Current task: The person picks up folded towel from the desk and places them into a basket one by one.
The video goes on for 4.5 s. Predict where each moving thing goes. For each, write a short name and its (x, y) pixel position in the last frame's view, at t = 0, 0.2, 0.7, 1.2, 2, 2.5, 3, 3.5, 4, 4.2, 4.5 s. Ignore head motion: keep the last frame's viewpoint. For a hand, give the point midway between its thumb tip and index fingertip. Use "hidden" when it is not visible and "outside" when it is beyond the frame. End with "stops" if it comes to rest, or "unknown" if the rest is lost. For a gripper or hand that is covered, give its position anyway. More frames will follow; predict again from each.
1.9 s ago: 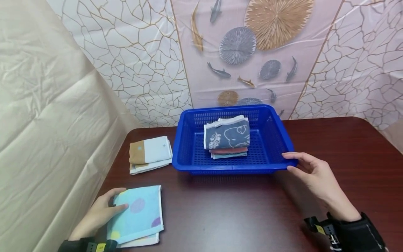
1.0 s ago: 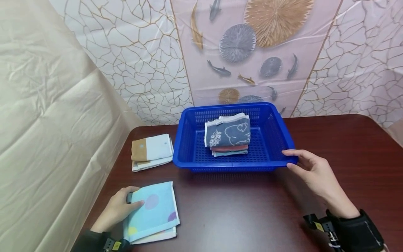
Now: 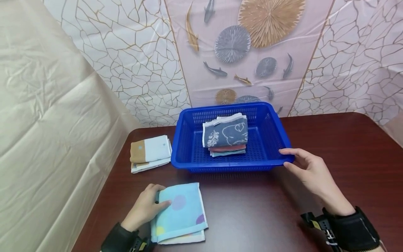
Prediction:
light blue polka-dot towel: (179, 213) (186, 212) (208, 210) (224, 208) (234, 206) (234, 206) (232, 208) (235, 204) stops
left hand: (173, 195) (180, 194) (199, 191) (214, 188) (208, 179) (203, 185) (224, 189) (229, 189) (227, 190) stops
right hand: (285, 156) (285, 156) (285, 156) (285, 156) (314, 156) (270, 187) (247, 195) (244, 191) stops

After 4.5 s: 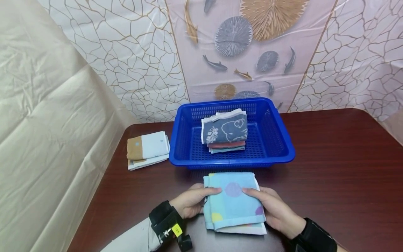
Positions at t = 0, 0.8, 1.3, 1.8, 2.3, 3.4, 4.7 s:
light blue polka-dot towel: (234, 202) (238, 203) (241, 187) (242, 156) (235, 120) (228, 119) (228, 119)
left hand: (226, 190) (227, 189) (226, 171) (225, 143) (222, 112) (217, 111) (151, 113)
right hand: (244, 188) (252, 186) (256, 169) (258, 141) (250, 109) (245, 110) (290, 113)

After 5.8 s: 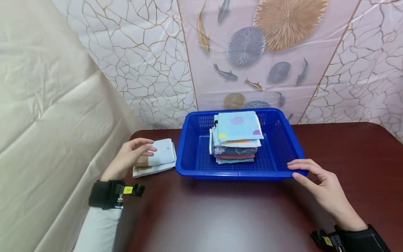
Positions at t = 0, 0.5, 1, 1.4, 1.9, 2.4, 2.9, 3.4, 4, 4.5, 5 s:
brown and white towel: (156, 156) (156, 156) (157, 156) (158, 157) (162, 171) (166, 185) (174, 200) (203, 216) (238, 220) (250, 217) (247, 217)
left hand: (157, 143) (148, 132) (160, 145) (163, 149) (166, 162) (169, 174) (174, 187) (202, 200) (236, 202) (250, 199) (234, 187)
right hand: (294, 170) (295, 169) (295, 170) (295, 170) (295, 170) (295, 170) (294, 170) (294, 169) (294, 169) (295, 168) (316, 176)

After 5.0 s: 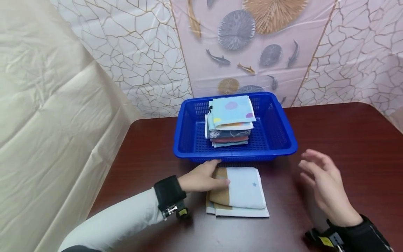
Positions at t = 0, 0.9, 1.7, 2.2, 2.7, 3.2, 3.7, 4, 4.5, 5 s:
brown and white towel: (236, 191) (236, 192) (239, 192) (239, 193) (242, 194) (246, 185) (250, 161) (252, 135) (242, 109) (236, 95)
left hand: (228, 169) (227, 183) (232, 184) (230, 186) (231, 184) (230, 172) (232, 149) (233, 126) (227, 100) (221, 87)
right hand: (304, 155) (256, 180) (249, 183) (249, 184) (254, 184) (259, 172) (267, 149) (267, 127) (257, 102) (251, 89)

